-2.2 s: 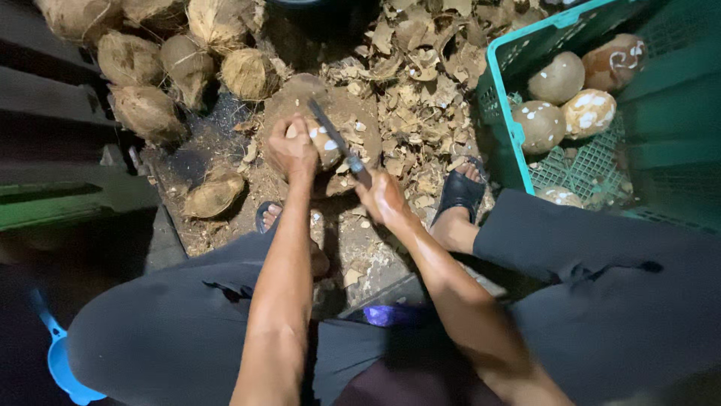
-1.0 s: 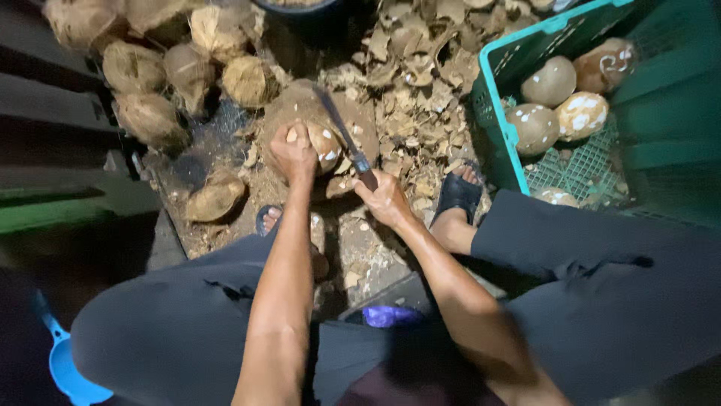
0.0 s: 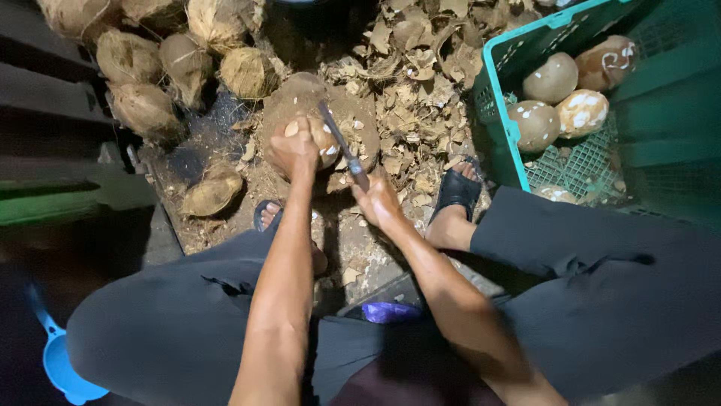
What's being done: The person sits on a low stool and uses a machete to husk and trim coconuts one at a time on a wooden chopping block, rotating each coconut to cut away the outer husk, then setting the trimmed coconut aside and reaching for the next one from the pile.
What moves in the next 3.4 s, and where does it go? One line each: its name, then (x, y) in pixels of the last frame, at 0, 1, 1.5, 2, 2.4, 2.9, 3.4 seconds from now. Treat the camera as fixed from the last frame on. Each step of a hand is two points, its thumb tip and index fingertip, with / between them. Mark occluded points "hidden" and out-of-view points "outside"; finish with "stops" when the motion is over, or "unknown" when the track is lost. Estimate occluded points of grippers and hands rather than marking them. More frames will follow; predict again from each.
machete with dark blade: (344, 147) (349, 145) (347, 139) (356, 139) (356, 121) (337, 139) (358, 140)
left hand: (303, 113)/(292, 121) (302, 113)/(294, 125) (304, 114)/(296, 121) (300, 119)/(286, 129) (306, 131)/(292, 116) (294, 113)/(302, 120) (307, 110)/(302, 114)
right hand: (358, 187)/(363, 196) (348, 176)/(359, 169) (351, 181)/(363, 194) (362, 182)/(368, 183) (358, 168)/(371, 177) (355, 180)/(362, 170) (363, 175)/(375, 175)

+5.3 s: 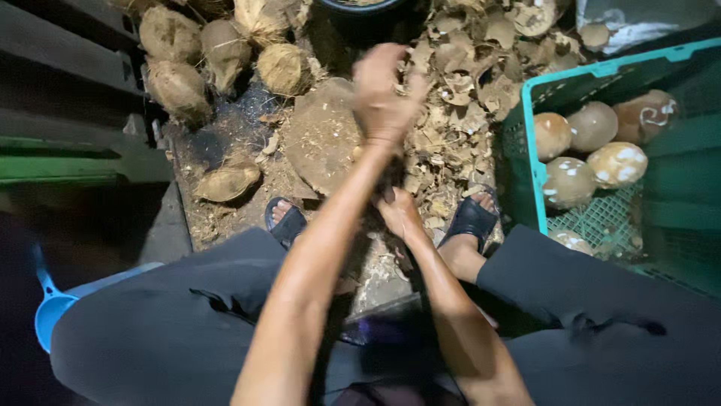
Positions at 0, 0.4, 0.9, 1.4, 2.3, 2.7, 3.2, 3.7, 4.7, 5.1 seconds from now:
machete with dark blade: (390, 180) (396, 176) (415, 209) (397, 182) (457, 103) (500, 73) (452, 105) (421, 121) (400, 124) (413, 131)
brown pear-shaped husked coconut: (225, 51) (225, 51) (229, 46) (206, 61) (349, 141) (343, 142) (343, 144) (340, 146) (350, 140) (352, 144)
left hand: (413, 69)/(400, 50) (252, 78)/(202, 54) (263, 68)/(200, 29) (241, 70)/(167, 51) (365, 164)/(342, 107) (336, 109)/(329, 108) (332, 117)/(322, 118) (364, 123)/(318, 89) (333, 108)/(303, 130) (330, 110)/(316, 118)
right hand: (372, 194)/(379, 197) (390, 214)/(398, 221) (405, 245)/(415, 264) (395, 220)/(398, 231) (432, 151)/(441, 152) (444, 155)/(445, 153) (412, 171)/(413, 185) (405, 172)/(413, 188) (395, 177)/(405, 189) (404, 179)/(412, 194)

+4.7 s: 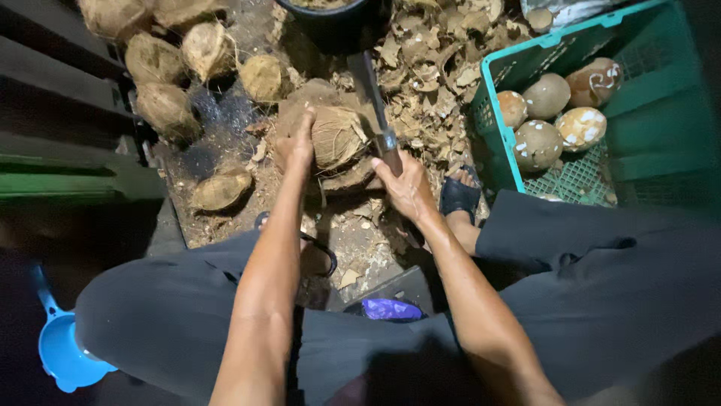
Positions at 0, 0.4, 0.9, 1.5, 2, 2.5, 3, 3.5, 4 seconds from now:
machete with dark blade: (377, 113) (390, 118) (410, 92) (414, 99) (399, 100) (425, 81) (412, 86) (418, 93) (405, 145)
left hand: (314, 111)/(287, 138) (310, 114)/(299, 125) (314, 117)/(293, 121) (318, 133)/(310, 124) (323, 115)/(290, 116) (330, 122)/(291, 126) (329, 132)/(303, 127) (336, 128)/(304, 116) (340, 138)/(318, 116)
right hand: (379, 165)/(391, 176) (387, 165)/(397, 179) (395, 157)/(398, 171) (389, 153)/(385, 167) (384, 156)/(393, 170) (390, 156)/(397, 170) (382, 154)/(386, 166) (398, 144)/(406, 155) (353, 171)/(351, 114)

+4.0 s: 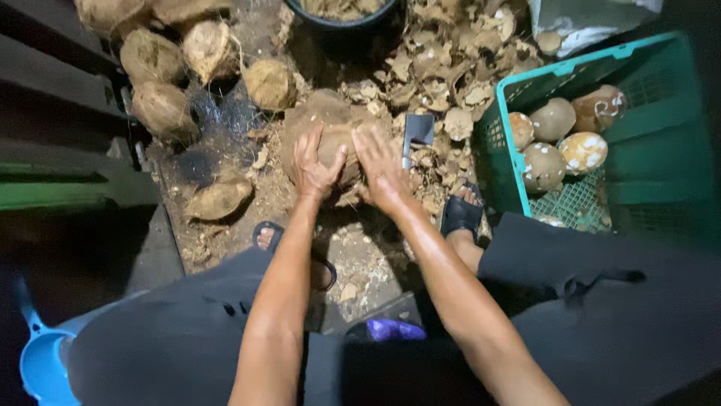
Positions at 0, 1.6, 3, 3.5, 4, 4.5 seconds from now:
machete with dark blade: (410, 152) (410, 152) (491, 69) (393, 149) (403, 135) (420, 122)
brown pear-shaped husked coconut: (335, 155) (344, 135) (340, 147) stops
left hand: (344, 149)/(322, 126) (366, 153)/(328, 104) (339, 124)/(320, 122) (329, 114)/(327, 130) (325, 116)/(326, 129) (332, 120)/(330, 106)
right hand: (356, 184)/(358, 128) (421, 3)/outside (446, 150)/(460, 135) (394, 201)/(397, 196) (399, 194)/(401, 195) (399, 187)/(403, 189)

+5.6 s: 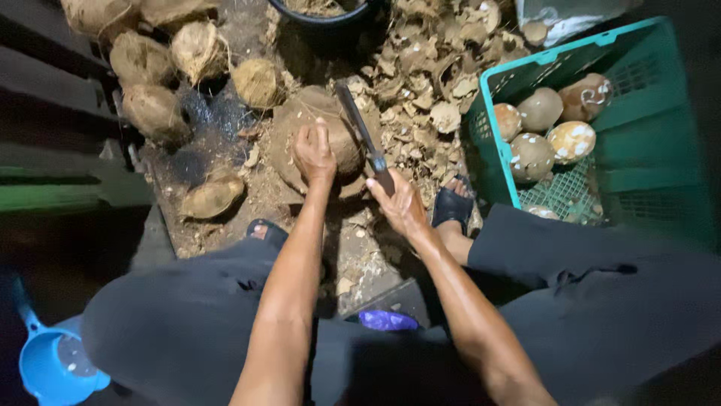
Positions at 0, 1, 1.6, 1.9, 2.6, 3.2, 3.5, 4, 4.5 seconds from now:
machete with dark blade: (365, 138) (380, 129) (397, 129) (390, 123) (360, 143) (379, 144) (388, 148) (412, 114) (426, 109)
left hand: (321, 123)/(318, 127) (312, 109)/(289, 119) (305, 115)/(309, 124) (304, 119)/(306, 129) (324, 134)/(311, 110) (344, 134)/(319, 117) (339, 115)/(332, 115) (318, 112)/(323, 124) (310, 116)/(313, 128)
right hand: (372, 184)/(378, 184) (379, 179)/(389, 194) (377, 173)/(381, 190) (368, 175)/(372, 190) (362, 184)/(373, 180) (371, 174)/(384, 174) (376, 176)/(386, 173) (403, 163)/(407, 168) (393, 173)/(397, 186)

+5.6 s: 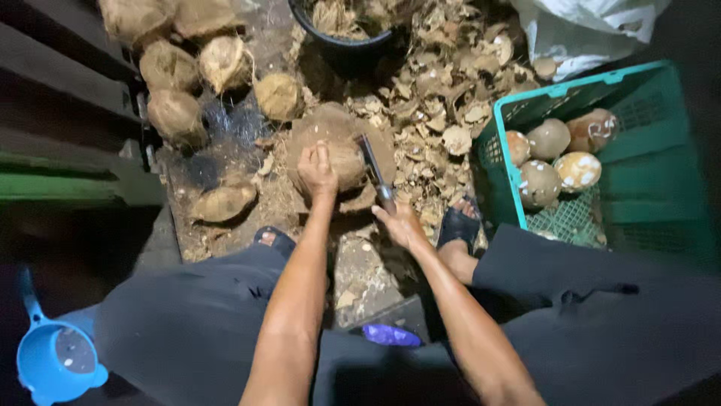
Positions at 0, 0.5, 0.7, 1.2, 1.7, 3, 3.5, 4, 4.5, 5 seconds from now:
machete with dark blade: (376, 177) (379, 169) (401, 136) (444, 130) (370, 169) (414, 128) (401, 140) (373, 176) (413, 137) (420, 135)
left hand: (319, 138)/(323, 145) (326, 132)/(324, 145) (328, 132)/(321, 143) (323, 131)/(317, 141) (322, 133)/(317, 143) (321, 129)/(322, 136) (323, 130)/(324, 129) (342, 142)/(313, 142) (324, 134)/(322, 139) (326, 137)/(317, 138)
right hand: (374, 206)/(383, 206) (376, 205)/(386, 208) (389, 190)/(397, 205) (398, 184)/(399, 201) (375, 196)/(380, 203) (388, 191)/(393, 210) (379, 197)/(386, 205) (367, 208)/(378, 216) (389, 191)/(396, 207) (388, 189)/(390, 197)

